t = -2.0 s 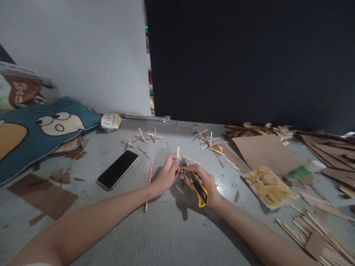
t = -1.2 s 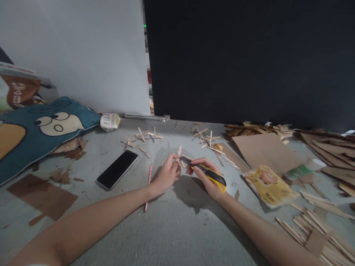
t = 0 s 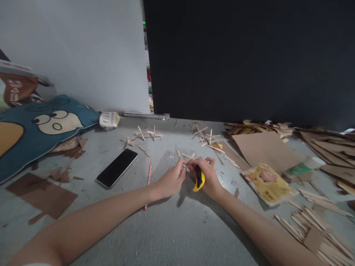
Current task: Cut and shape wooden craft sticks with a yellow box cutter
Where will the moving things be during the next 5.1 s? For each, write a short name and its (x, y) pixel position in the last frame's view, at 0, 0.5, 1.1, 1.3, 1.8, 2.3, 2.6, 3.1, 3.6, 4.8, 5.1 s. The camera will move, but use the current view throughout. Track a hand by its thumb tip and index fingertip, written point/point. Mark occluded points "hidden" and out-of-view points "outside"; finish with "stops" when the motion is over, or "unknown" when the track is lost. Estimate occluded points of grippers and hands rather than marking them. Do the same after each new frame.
yellow box cutter: (199, 179) (200, 179) (204, 179) (206, 178) (213, 174) (201, 168) (199, 180) (197, 181) (195, 179) stops
wooden craft stick: (189, 160) (185, 156) (186, 154) (185, 159) (186, 163) (186, 167) stops
left hand: (188, 169)/(190, 170) (186, 162)/(183, 166) (185, 159)/(182, 165) (186, 161)/(183, 166) (183, 164)/(183, 170) (179, 166)/(183, 169) (181, 167)/(184, 169) stops
right hand: (190, 166)/(188, 167) (189, 167)/(189, 169) (192, 166)/(192, 166) (195, 163)/(195, 159) (202, 161)/(203, 157) (191, 166)/(191, 158) (198, 172)/(194, 166) (197, 183)/(193, 171) stops

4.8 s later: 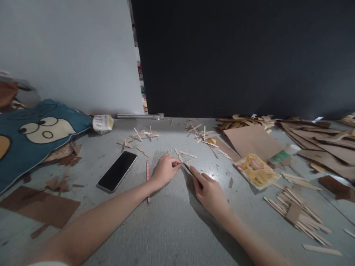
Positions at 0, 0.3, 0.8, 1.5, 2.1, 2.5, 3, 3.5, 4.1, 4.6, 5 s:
yellow box cutter: (194, 176) (193, 175) (192, 176) (193, 176) (193, 175) (193, 176) (193, 176) (192, 172) (204, 164) (202, 162) (197, 170)
left hand: (181, 164)/(182, 166) (180, 164)/(182, 166) (181, 166)/(182, 171) (182, 165)/(181, 168) (182, 166)/(182, 169) (182, 165)/(181, 168) (181, 167)/(183, 169) (181, 162)/(181, 166) (186, 167)/(183, 170) (188, 158)/(185, 164) (186, 167)/(184, 172)
right hand: (195, 178)/(189, 168) (195, 178)/(188, 168) (195, 179)/(188, 168) (195, 180)/(189, 168) (194, 179)/(188, 168) (195, 180)/(189, 168) (195, 180)/(187, 167) (193, 175)/(187, 164) (197, 165)/(199, 169) (200, 164)/(196, 168) (197, 173)/(190, 168)

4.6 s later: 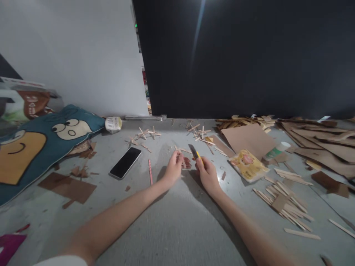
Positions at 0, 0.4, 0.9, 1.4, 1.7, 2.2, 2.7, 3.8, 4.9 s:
yellow box cutter: (199, 157) (194, 165) (194, 167) (195, 167) (194, 167) (195, 169) (193, 169) (191, 170) (202, 163)
wooden craft stick: (182, 157) (180, 160) (184, 162) (185, 162) (184, 163) (185, 164) stops
left hand: (185, 153)/(184, 159) (183, 161)/(182, 166) (184, 162)/(185, 171) (187, 165)/(184, 174) (188, 166)/(185, 175) (192, 170)/(187, 177) (191, 174)/(184, 178) (188, 177)/(185, 178) (184, 170)/(183, 174)
right hand: (196, 159)/(193, 163) (194, 167)/(188, 163) (199, 168)/(186, 161) (198, 168)/(188, 163) (199, 169)/(188, 166) (194, 169)/(191, 169) (201, 173)/(191, 171) (198, 173)/(189, 172) (202, 166)/(200, 165)

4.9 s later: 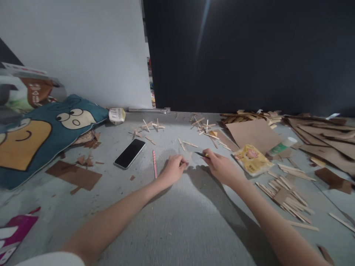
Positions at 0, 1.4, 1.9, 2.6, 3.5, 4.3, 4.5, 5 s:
yellow box cutter: (204, 156) (196, 173) stops
wooden craft stick: (187, 159) (186, 170) stops
left hand: (186, 163)/(185, 166) (189, 181)/(193, 166) (189, 182)/(192, 166) (189, 182)/(192, 167) (187, 180)/(191, 167) (187, 180)/(191, 169) (188, 180)/(191, 168) (191, 177)/(190, 172)
right hand: (205, 158)/(203, 158) (198, 175)/(202, 176) stops

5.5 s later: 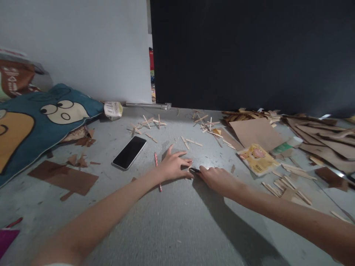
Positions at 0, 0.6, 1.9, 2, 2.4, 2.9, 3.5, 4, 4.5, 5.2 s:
left hand: (194, 176)/(193, 170) (188, 166)/(191, 159) (189, 180)/(193, 166) stops
right hand: (200, 174)/(203, 175) (199, 172)/(204, 172) (198, 173)/(202, 173) (198, 173)/(202, 174) (196, 173)/(200, 173) (196, 172)/(200, 173) (196, 171)/(199, 172) (196, 170)/(200, 175) (193, 169)/(205, 181) (199, 173)/(202, 173)

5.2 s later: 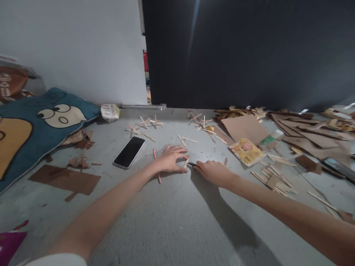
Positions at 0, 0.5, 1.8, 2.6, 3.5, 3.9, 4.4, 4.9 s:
yellow box cutter: (194, 166) (193, 166) (195, 168) (193, 169) (193, 168) (206, 155) (195, 145) (191, 149)
wooden craft stick: (186, 163) (186, 164) (189, 164) (189, 166) (188, 165) (186, 163) (186, 144) (183, 144)
left hand: (188, 173)/(190, 161) (188, 174)/(190, 161) (188, 174)/(191, 161) (189, 175)/(192, 163) (189, 174)/(192, 161) (188, 175)/(192, 159) (194, 151)/(188, 137) (193, 149)/(188, 139)
right hand: (196, 168)/(199, 168) (195, 168)/(199, 169) (195, 170)/(200, 170) (199, 171)/(200, 173) (204, 172)/(201, 172) (207, 160)/(209, 163) (196, 147)/(190, 144) (197, 148)/(189, 147)

